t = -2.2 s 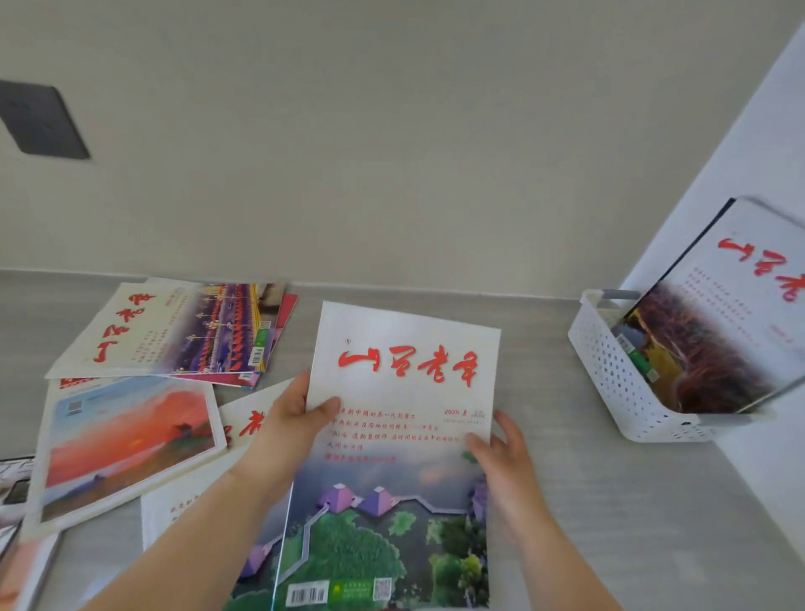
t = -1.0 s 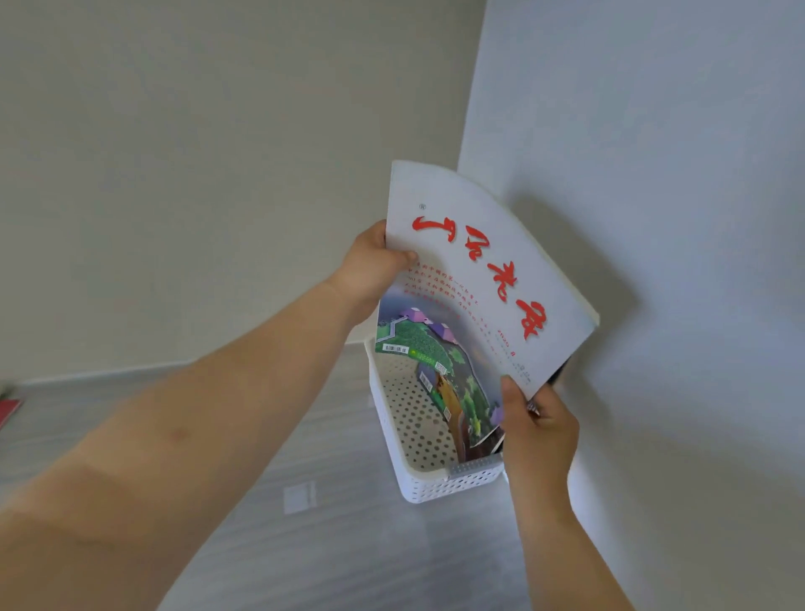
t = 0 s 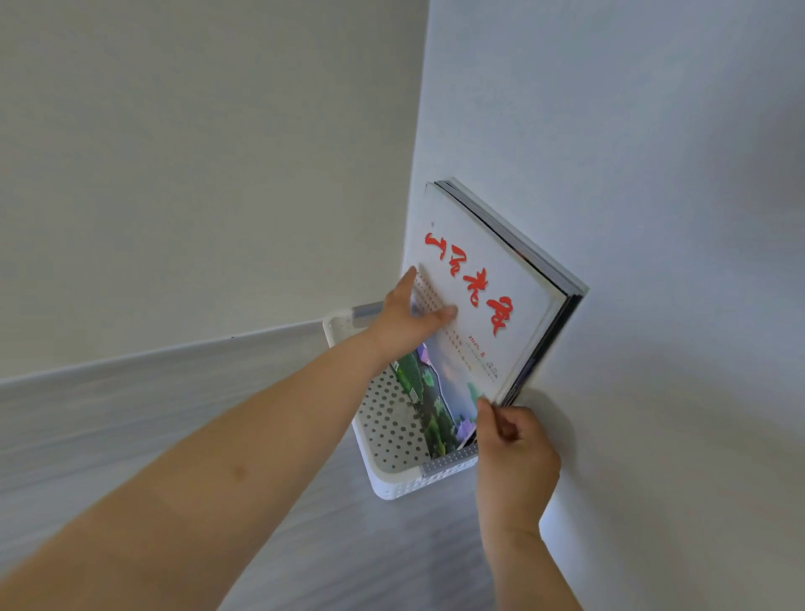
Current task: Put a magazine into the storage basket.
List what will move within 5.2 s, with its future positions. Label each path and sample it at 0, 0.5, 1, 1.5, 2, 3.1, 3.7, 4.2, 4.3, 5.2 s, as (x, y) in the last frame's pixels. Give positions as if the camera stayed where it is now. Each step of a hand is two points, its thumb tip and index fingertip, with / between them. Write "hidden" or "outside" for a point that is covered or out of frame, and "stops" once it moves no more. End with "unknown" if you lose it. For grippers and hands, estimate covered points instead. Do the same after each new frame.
white magazine with green pond cover: (463, 330) (461, 325) (485, 306) (485, 306) (485, 306) (485, 306) (485, 306) (485, 306) (485, 306) hidden
white magazine with green pond cover: outside outside outside outside outside (216, 447) (442, 290) (437, 329) (437, 330) (455, 329)
left hand: (456, 307)/(416, 265) (422, 324)/(400, 294) outside outside outside outside/(27, 412) (343, 240)/(342, 219) (372, 297)/(370, 287) (377, 299)/(370, 285) (422, 308)/(410, 291)
right hand: (480, 400)/(482, 428) (479, 416)/(483, 436) (226, 585)/(225, 582) outside outside (286, 558)/(256, 577) (474, 394)/(471, 393) (460, 423)/(454, 431) (460, 420)/(456, 426) (468, 433)/(467, 438)

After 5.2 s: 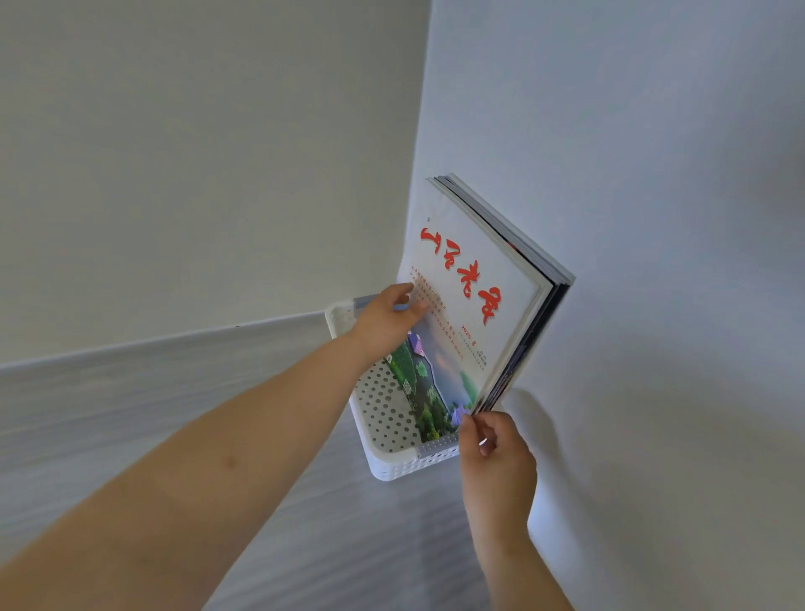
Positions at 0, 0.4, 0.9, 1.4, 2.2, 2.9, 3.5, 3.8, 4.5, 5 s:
white magazine with brown forest cover: outside outside outside outside outside (410, 267) (441, 319) (446, 323) stops
left hand: (423, 297)/(412, 281) (165, 438)/(184, 430) outside outside outside (316, 236)/(317, 216) (373, 287)/(381, 273) (406, 289)/(383, 258) (313, 361)/(327, 349) outside
right hand: (465, 415)/(464, 420) (353, 474)/(340, 480) outside outside (116, 585)/(82, 595) (448, 361)/(444, 385) (446, 400)/(453, 428) (454, 400)/(461, 422) (424, 442)/(417, 449) outside

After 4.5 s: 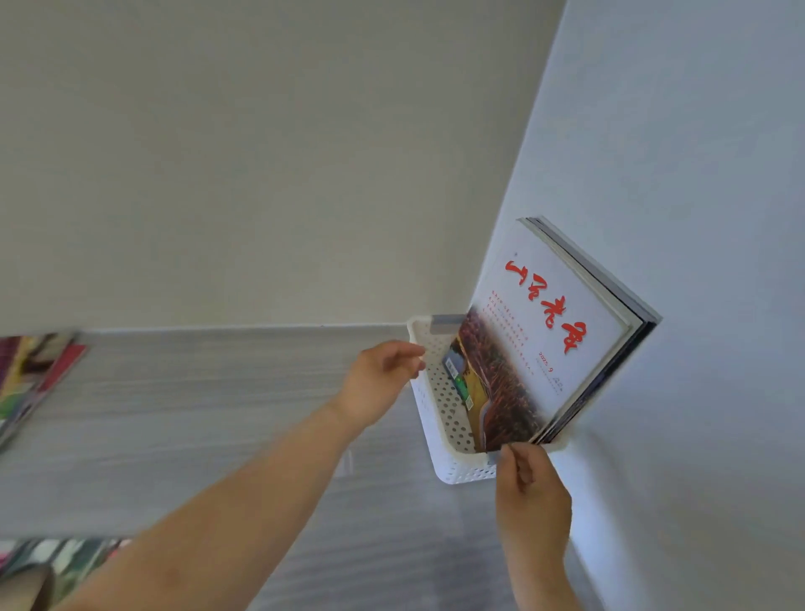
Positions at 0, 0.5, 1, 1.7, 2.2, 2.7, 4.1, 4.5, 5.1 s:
English magazine with woman on cover: (57, 573) (57, 573) outside (142, 524) (408, 376) (508, 322) (500, 353) (544, 339) (544, 339)
left hand: (412, 359)/(422, 352) outside outside outside (272, 365)/(278, 357) (456, 282)/(464, 275) (480, 335)/(473, 321) (202, 409)/(222, 403) outside
right hand: (500, 447)/(496, 451) outside outside outside (408, 466)/(391, 476) (530, 384)/(520, 391) (510, 438)/(520, 409) (350, 469)/(338, 451) outside

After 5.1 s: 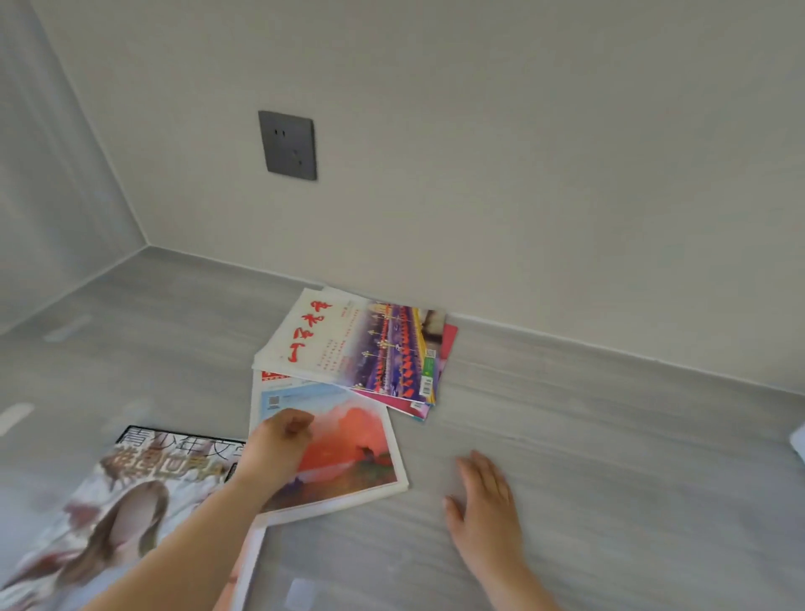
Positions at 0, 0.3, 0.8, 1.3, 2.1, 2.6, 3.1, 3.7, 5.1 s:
white magazine with purple lantern cover: (352, 344) (352, 344) (358, 346) (357, 348) (406, 318) (621, 427) outside outside outside
left hand: (301, 429)/(313, 416) (298, 367)/(265, 352) (304, 354)/(253, 327) (278, 365)/(273, 359) (307, 312)/(317, 297) (556, 283)/(587, 270) outside outside outside
right hand: (452, 479)/(459, 440) (441, 493)/(451, 483) (441, 490)/(452, 476) (440, 498)/(451, 490) (506, 435)/(538, 394) (748, 447)/(763, 466) outside outside outside

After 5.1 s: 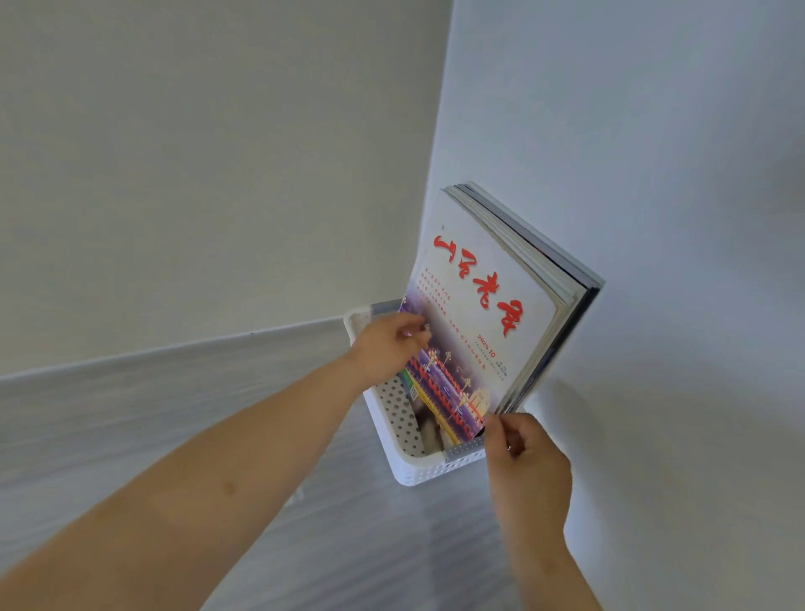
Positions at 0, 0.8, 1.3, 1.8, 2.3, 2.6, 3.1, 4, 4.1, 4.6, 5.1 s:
white magazine with purple lantern cover: (472, 328) (534, 294) stops
white magazine with pink cover: outside outside outside outside outside outside outside (388, 280) (422, 261) (455, 301) (436, 327)
left hand: (426, 329)/(426, 317) outside outside outside outside outside outside (232, 255)/(239, 228) (287, 223)/(292, 195) (392, 235)/(393, 218) (413, 280)/(399, 245)
right hand: (488, 412)/(485, 427) outside outside outside outside outside outside (430, 392)/(423, 401) (466, 375)/(459, 387) (472, 398)/(472, 419) (466, 394)/(468, 385)

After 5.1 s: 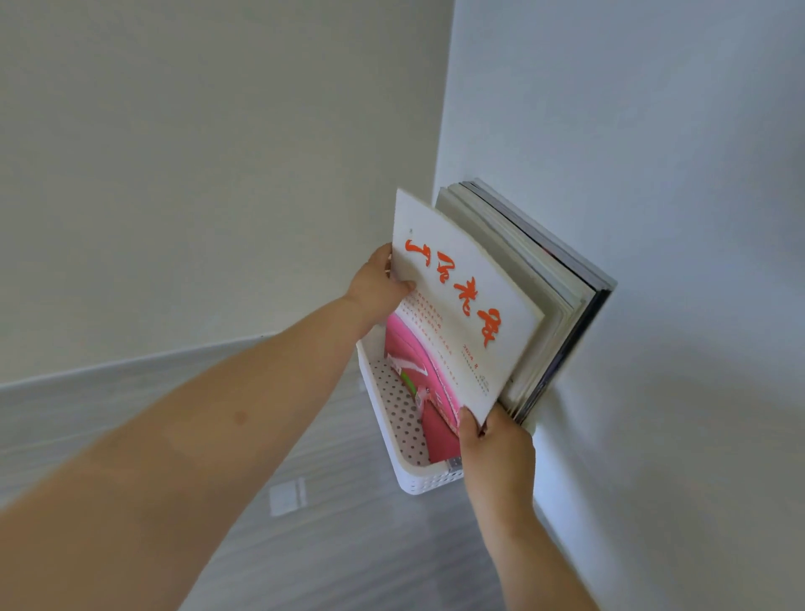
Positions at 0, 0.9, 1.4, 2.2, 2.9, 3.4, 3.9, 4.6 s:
white magazine with pink cover: (447, 328) (472, 321) (524, 330) stops
magazine with red sunset cover: outside outside outside outside outside outside (392, 299) (434, 341)
left hand: (413, 282)/(400, 245) (405, 369)/(408, 337) outside outside outside outside (274, 268)/(304, 251) (385, 304)/(400, 295)
right hand: (468, 401)/(471, 391) (476, 424)/(477, 439) (180, 562)/(181, 558) outside outside outside (435, 404)/(425, 423) (447, 394)/(450, 389)

